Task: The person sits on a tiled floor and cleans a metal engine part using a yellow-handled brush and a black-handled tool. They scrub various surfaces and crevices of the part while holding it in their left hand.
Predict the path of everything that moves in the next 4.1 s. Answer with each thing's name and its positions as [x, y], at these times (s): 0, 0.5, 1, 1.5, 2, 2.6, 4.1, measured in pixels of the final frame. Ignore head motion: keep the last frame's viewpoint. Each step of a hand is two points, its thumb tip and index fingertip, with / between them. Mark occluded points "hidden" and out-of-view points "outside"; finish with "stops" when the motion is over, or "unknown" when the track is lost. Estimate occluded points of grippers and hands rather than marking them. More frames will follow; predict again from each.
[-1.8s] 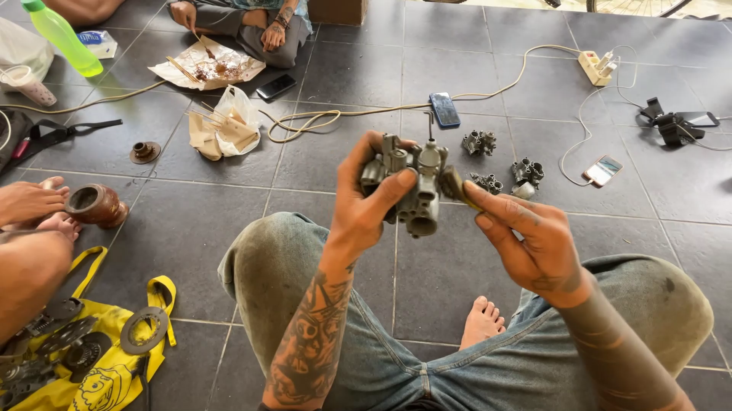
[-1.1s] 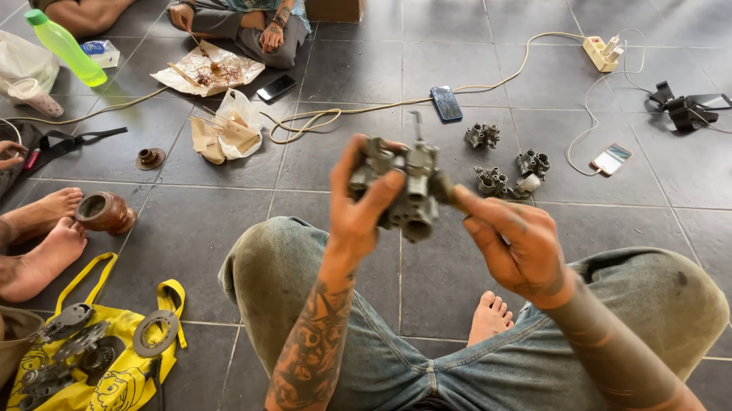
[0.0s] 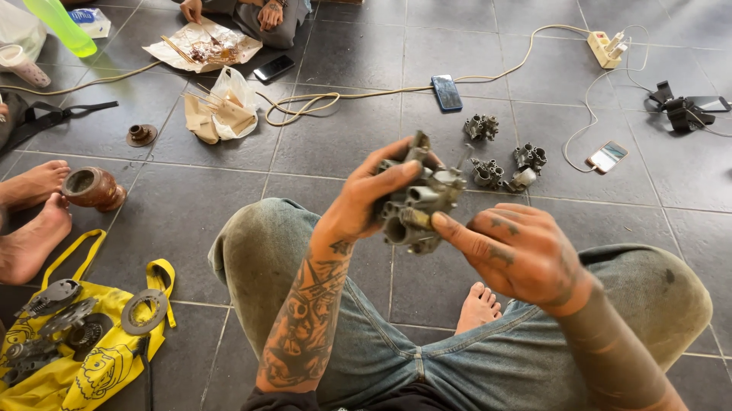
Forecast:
grey metal carburetor body: [419, 205] [438, 210] [416, 182] [403, 160] [395, 163] [370, 152] [382, 224]
yellow-handled wire brush: [444, 228] [472, 212] [463, 180] [514, 147] [443, 164] [476, 163] [481, 202]
left hand: [416, 167]/[437, 164] [433, 163]/[444, 148] [399, 133]/[429, 146] [385, 132]/[396, 128] [369, 144]/[380, 136] [345, 126]/[354, 120] [362, 197]/[375, 205]
right hand: [461, 236]/[441, 216] [496, 228]/[473, 204] [476, 193]/[459, 171] [511, 161]/[516, 127] [448, 182]/[439, 154] [482, 175]/[466, 153] [470, 207]/[476, 206]

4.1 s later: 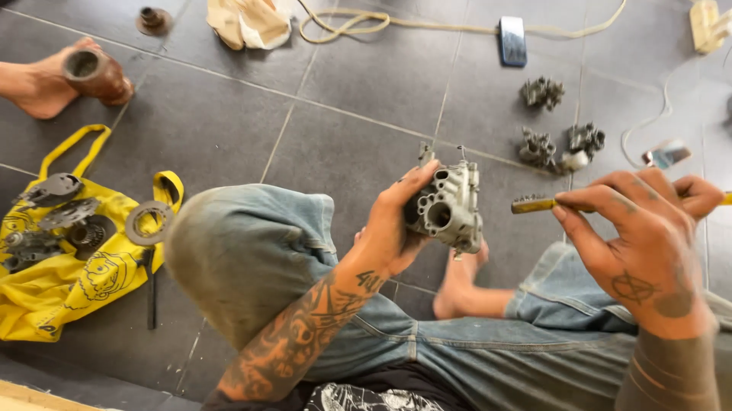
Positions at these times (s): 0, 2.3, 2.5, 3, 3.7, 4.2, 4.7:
grey metal carburetor body: [447, 203] [364, 273] [372, 257] [378, 160] [385, 225] [373, 248] [368, 251]
yellow-handled wire brush: [572, 202] [424, 211] [424, 194] [453, 141] [423, 231] [404, 246] [394, 253]
left hand: [432, 166]/[443, 178] [349, 272]/[356, 255] [358, 245]/[368, 235] [373, 143]/[382, 140] [379, 220]/[374, 201] [367, 239]/[364, 226] [357, 243]/[359, 236]
right hand: [555, 205]/[564, 204] [410, 223]/[404, 226] [418, 203]/[410, 205] [435, 150]/[435, 148] [419, 229]/[420, 225] [396, 243]/[396, 241] [390, 251]/[388, 250]

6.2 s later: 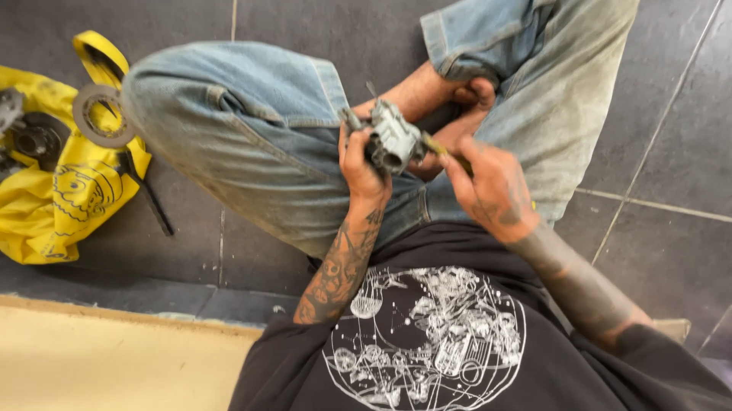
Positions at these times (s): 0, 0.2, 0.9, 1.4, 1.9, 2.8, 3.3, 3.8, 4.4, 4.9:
grey metal carburetor body: [388, 137] [386, 134] [384, 137] [389, 135] [389, 140] [404, 135] [402, 136] [399, 27] outside [101, 100]
yellow-handled wire brush: [451, 158] [451, 156] [447, 165] [447, 148] [484, 193] [501, 161] [580, 108] [529, 176] [590, 144] [466, 185]
left hand: [368, 131]/[368, 119] [368, 128]/[367, 116] [369, 129]/[368, 119] [369, 129]/[362, 113] [365, 126]/[368, 118] [389, 120]/[387, 114] [389, 126]/[379, 91] [330, 45]/outside unknown
right hand: [444, 154]/[447, 154] [439, 155]/[444, 156] [441, 161]/[445, 162] [439, 151]/[442, 153] [465, 190]/[463, 190] [461, 165]/[462, 165] [533, 112]/[537, 113] [511, 189]/[503, 171] [556, 182]/[566, 128] [472, 266]/[498, 185]

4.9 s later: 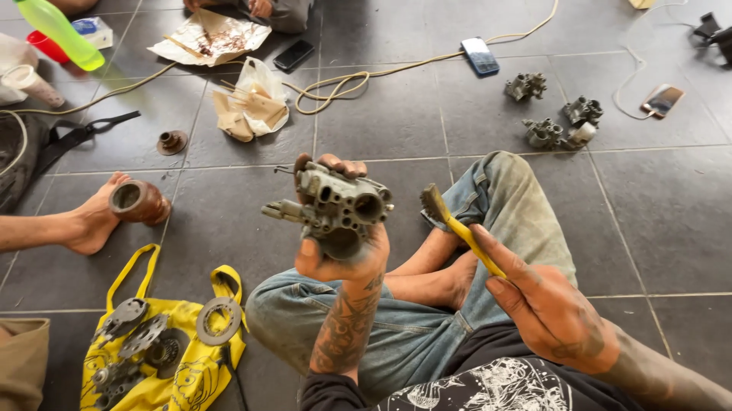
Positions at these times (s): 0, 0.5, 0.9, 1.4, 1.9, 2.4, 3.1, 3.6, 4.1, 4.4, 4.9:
grey metal carburetor body: [336, 209] [377, 250] [353, 236] [339, 224] [338, 224] [366, 229] [376, 216] [356, 204] [350, 202] [365, 195] [371, 191]
yellow-handled wire brush: [468, 236] [453, 249] [441, 252] [425, 265] [454, 261] [439, 232] [444, 230] [453, 247] [528, 221] [509, 220] [488, 184]
left hand: [306, 241]/[306, 160] [366, 288]/[348, 204] [348, 262]/[338, 203] [342, 249]/[334, 186] [331, 246]/[318, 178] [350, 258]/[336, 184] [368, 231]/[356, 160] [326, 249]/[324, 162] [306, 219]/[343, 149] [332, 206]/[364, 141] [343, 201]/[379, 144]
right hand: [496, 286]/[480, 228] [477, 299]/[470, 254] [470, 302]/[465, 256] [462, 307]/[448, 263] [477, 296]/[466, 258] [464, 277]/[457, 236] [471, 272]/[461, 229] [484, 284]/[466, 245] [545, 242]/[539, 224] [525, 219]/[521, 211] [475, 199]/[496, 179]

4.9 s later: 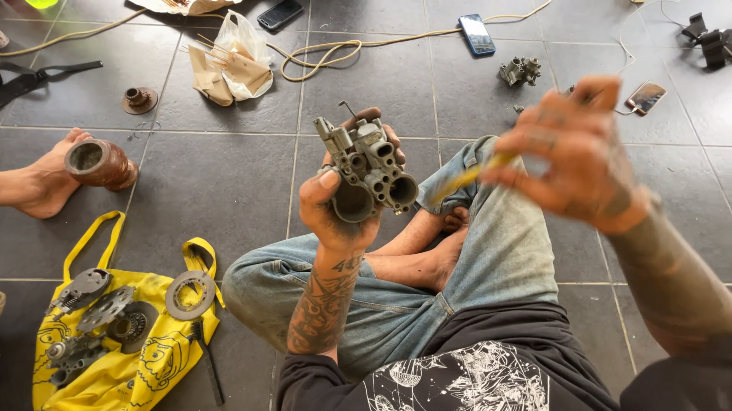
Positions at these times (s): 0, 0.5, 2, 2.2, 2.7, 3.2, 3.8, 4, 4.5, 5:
grey metal carburetor body: [366, 168] [386, 202] [430, 212] [430, 211] [428, 189] [436, 213] [439, 217] [448, 208] [456, 212] [449, 210]
yellow-handled wire brush: [486, 169] [525, 131] [544, 106] [540, 101] [520, 157] [465, 195] [475, 195] [480, 177] [498, 183] [560, 215]
left hand: [336, 177]/[376, 118] [356, 207]/[415, 145] [416, 180]/[440, 164] [411, 175]/[443, 167] [403, 160]/[423, 141] [412, 193]/[445, 162] [418, 187]/[453, 178] [425, 173]/[464, 180] [443, 183]/[460, 174] [430, 207]/[440, 160]
right hand: [472, 183]/[493, 164] [510, 143]/[530, 126] [509, 134]/[548, 102] [522, 130]/[561, 99] [538, 170]/[527, 164] [507, 216]/[483, 188] [521, 213]/[490, 185] [524, 203]/[495, 177] [543, 207]/[511, 179] [572, 234]/[560, 193]

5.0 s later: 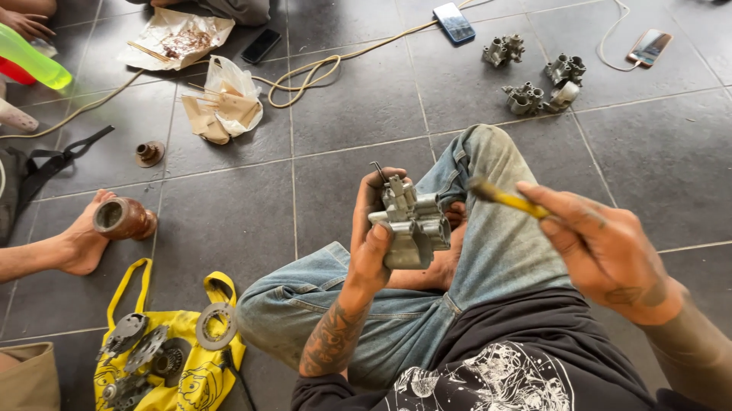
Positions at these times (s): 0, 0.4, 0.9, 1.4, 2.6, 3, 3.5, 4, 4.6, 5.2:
grey metal carburetor body: [408, 224] [411, 220] [468, 213] [474, 276] [495, 284] [485, 268] [453, 264] [446, 257] [454, 260] [452, 258]
yellow-handled wire brush: [528, 207] [524, 195] [545, 224] [508, 237] [569, 252] [579, 229] [504, 266] [525, 232] [502, 266] [505, 245]
left hand: [380, 227]/[398, 174] [386, 211]/[402, 177] [449, 178]/[465, 189] [479, 293]/[465, 259] [480, 269]/[490, 268] [475, 259]/[484, 249] [439, 257]/[456, 246] [430, 251]/[450, 232] [443, 250]/[450, 240] [438, 250]/[453, 237]
right hand: [544, 225]/[525, 185] [536, 212]/[521, 182] [557, 235]/[538, 226] [518, 233]/[513, 230] [564, 250]/[576, 246] [564, 234]/[572, 230] [509, 266]/[515, 260] [507, 239]/[521, 241] [495, 262]/[509, 258] [498, 252]/[510, 248]

